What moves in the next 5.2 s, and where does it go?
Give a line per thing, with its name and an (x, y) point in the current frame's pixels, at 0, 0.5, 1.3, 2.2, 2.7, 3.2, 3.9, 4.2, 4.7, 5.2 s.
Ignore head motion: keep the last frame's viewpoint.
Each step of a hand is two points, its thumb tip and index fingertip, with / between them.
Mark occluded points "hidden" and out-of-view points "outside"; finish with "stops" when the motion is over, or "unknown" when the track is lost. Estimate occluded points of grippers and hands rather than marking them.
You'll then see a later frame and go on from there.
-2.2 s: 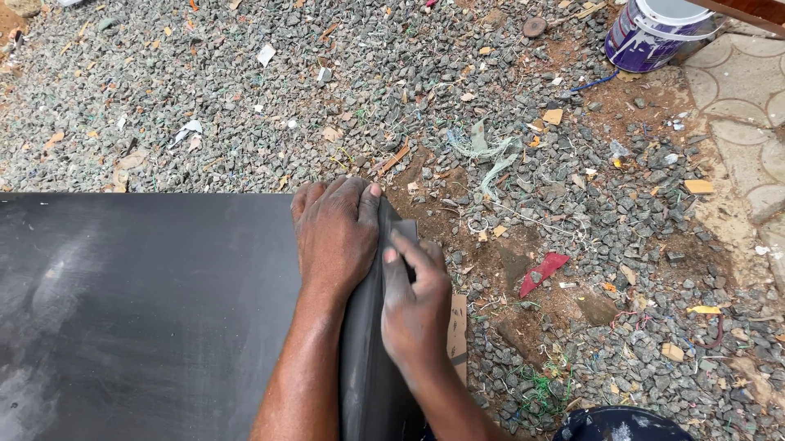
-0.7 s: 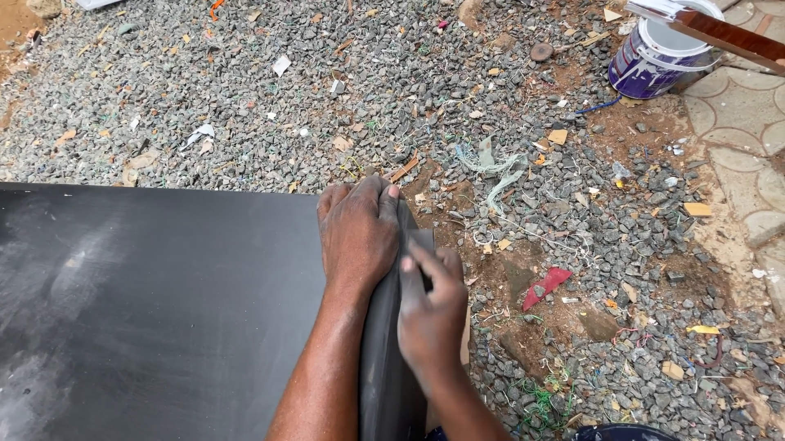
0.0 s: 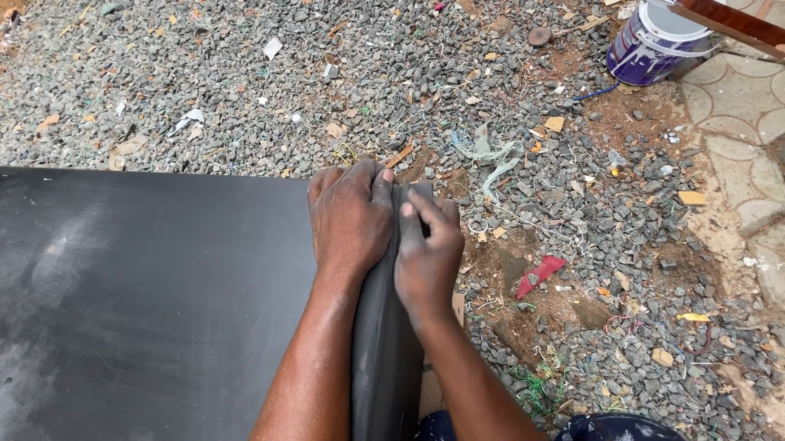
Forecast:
folded gray sandpaper: (418, 200) (414, 250) (417, 194) (417, 189) (412, 253) (415, 186) (417, 219) (419, 211) (419, 205) (416, 237)
right hand: (412, 208)/(406, 194) (397, 266)/(398, 251) (406, 206)/(408, 183) (411, 196)/(408, 183) (398, 271)/(398, 255) (410, 191)/(408, 177) (405, 239)/(405, 222) (408, 231)/(408, 214) (410, 211)/(410, 198) (405, 251)/(404, 237)

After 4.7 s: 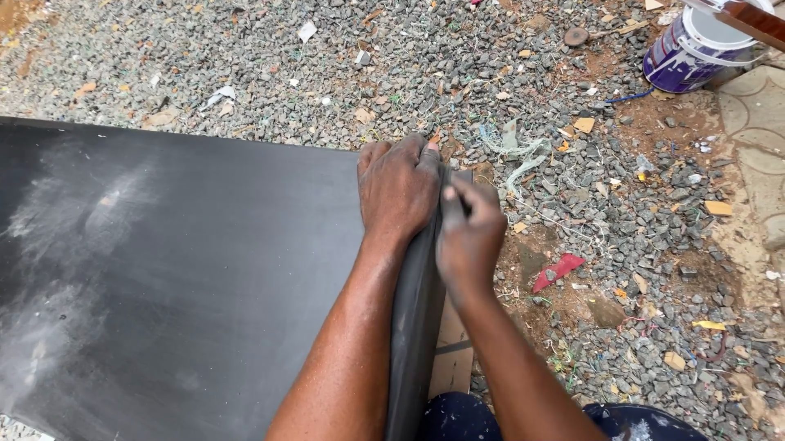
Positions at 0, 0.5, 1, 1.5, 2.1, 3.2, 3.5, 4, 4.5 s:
folded gray sandpaper: (459, 185) (454, 215) (458, 175) (451, 225) (480, 257) (456, 257) (456, 252) (437, 289) (466, 277)
left hand: (430, 146)/(432, 165) (432, 146)/(431, 165) (430, 149)/(428, 166) (429, 148)/(428, 166) (439, 148)/(412, 177) (441, 159)/(429, 185) (428, 152)/(438, 151) (422, 145)/(443, 145) (431, 154)/(446, 151)
right hand: (450, 191)/(450, 178) (443, 227)/(442, 215) (450, 180)/(448, 170) (442, 237)/(442, 220) (481, 232)/(470, 223) (453, 231)/(459, 213) (451, 226)/(447, 216) (420, 268)/(423, 267) (452, 241)/(447, 239)

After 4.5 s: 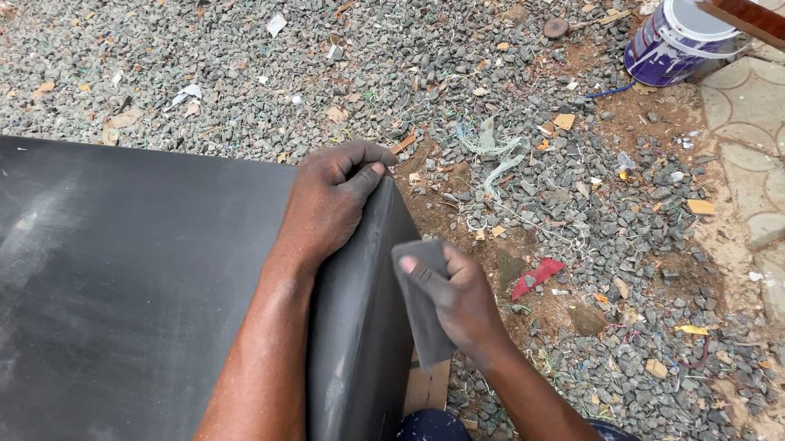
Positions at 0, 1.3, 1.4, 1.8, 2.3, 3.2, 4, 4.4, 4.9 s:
folded gray sandpaper: (423, 300) (404, 280) (405, 270) (404, 243) (403, 238) (403, 242) (385, 261) (379, 280) (375, 273)
left hand: (378, 167)/(396, 164) (386, 159)/(364, 202) (392, 148)/(378, 201) (385, 155)/(374, 203) (386, 153)/(383, 200) (383, 153)/(369, 194) (381, 152)/(372, 192) (374, 149)/(357, 185) (364, 136)/(378, 174)
right hand: (407, 262)/(405, 257) (396, 225)/(393, 231) (393, 216)/(394, 225) (397, 192)/(399, 202) (395, 185)/(398, 194) (396, 190)/(401, 203) (398, 212)/(407, 214) (401, 228)/(397, 221) (357, 304)/(388, 245)

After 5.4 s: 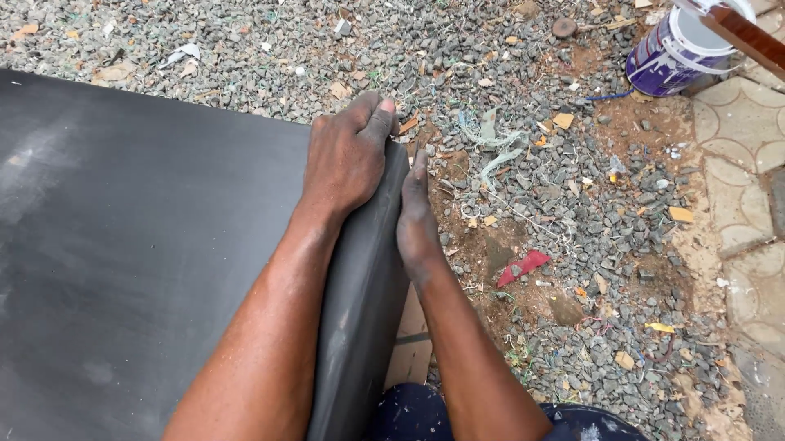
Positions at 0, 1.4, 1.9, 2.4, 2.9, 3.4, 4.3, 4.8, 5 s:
folded gray sandpaper: hidden (436, 266) (404, 200) (384, 282) (400, 239) (404, 214) (363, 390) (368, 395) outside
left hand: (384, 100)/(396, 130) (355, 231)/(364, 199) (346, 208)/(366, 180) (376, 206)/(375, 175) (364, 206)/(374, 176) (368, 202)/(377, 170) (388, 235)/(380, 174) (326, 429)/(323, 344) (327, 376)/(331, 324)
right hand: (424, 167)/(422, 151) (443, 232)/(440, 229) (420, 139)/(402, 155) (382, 215)/(372, 226) (398, 180)/(392, 192) (407, 153)/(400, 166) (375, 340)/(361, 328) (364, 355)/(374, 338) (342, 395)/(343, 381)

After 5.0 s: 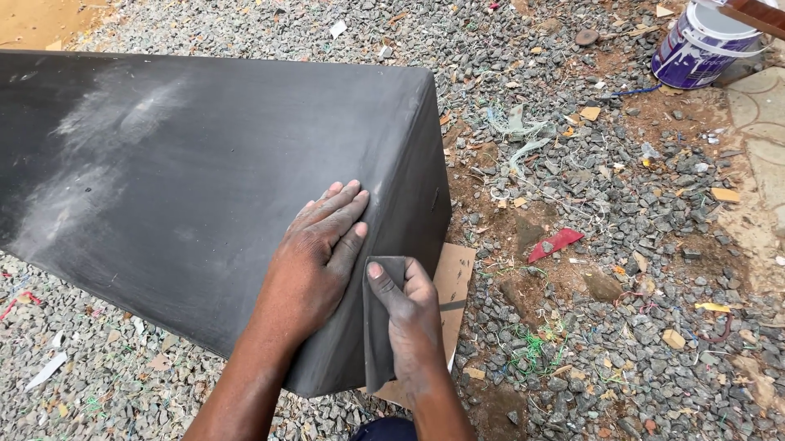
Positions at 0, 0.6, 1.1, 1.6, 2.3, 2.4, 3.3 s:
folded gray sandpaper: (380, 316) (372, 298) (391, 250) (369, 309) (376, 291) (396, 231) (392, 290)
left hand: (361, 228)/(367, 194) (357, 231)/(366, 196) (360, 231)/(372, 194) (359, 232)/(373, 195) (365, 228)/(374, 195) (364, 228)/(374, 192) (369, 257)/(369, 200)
right hand: (373, 265)/(374, 264) (379, 245)/(381, 256) (399, 201)/(404, 212) (374, 261)/(377, 274) (385, 236)/(391, 253) (400, 181)/(404, 188) (407, 243)/(405, 236)

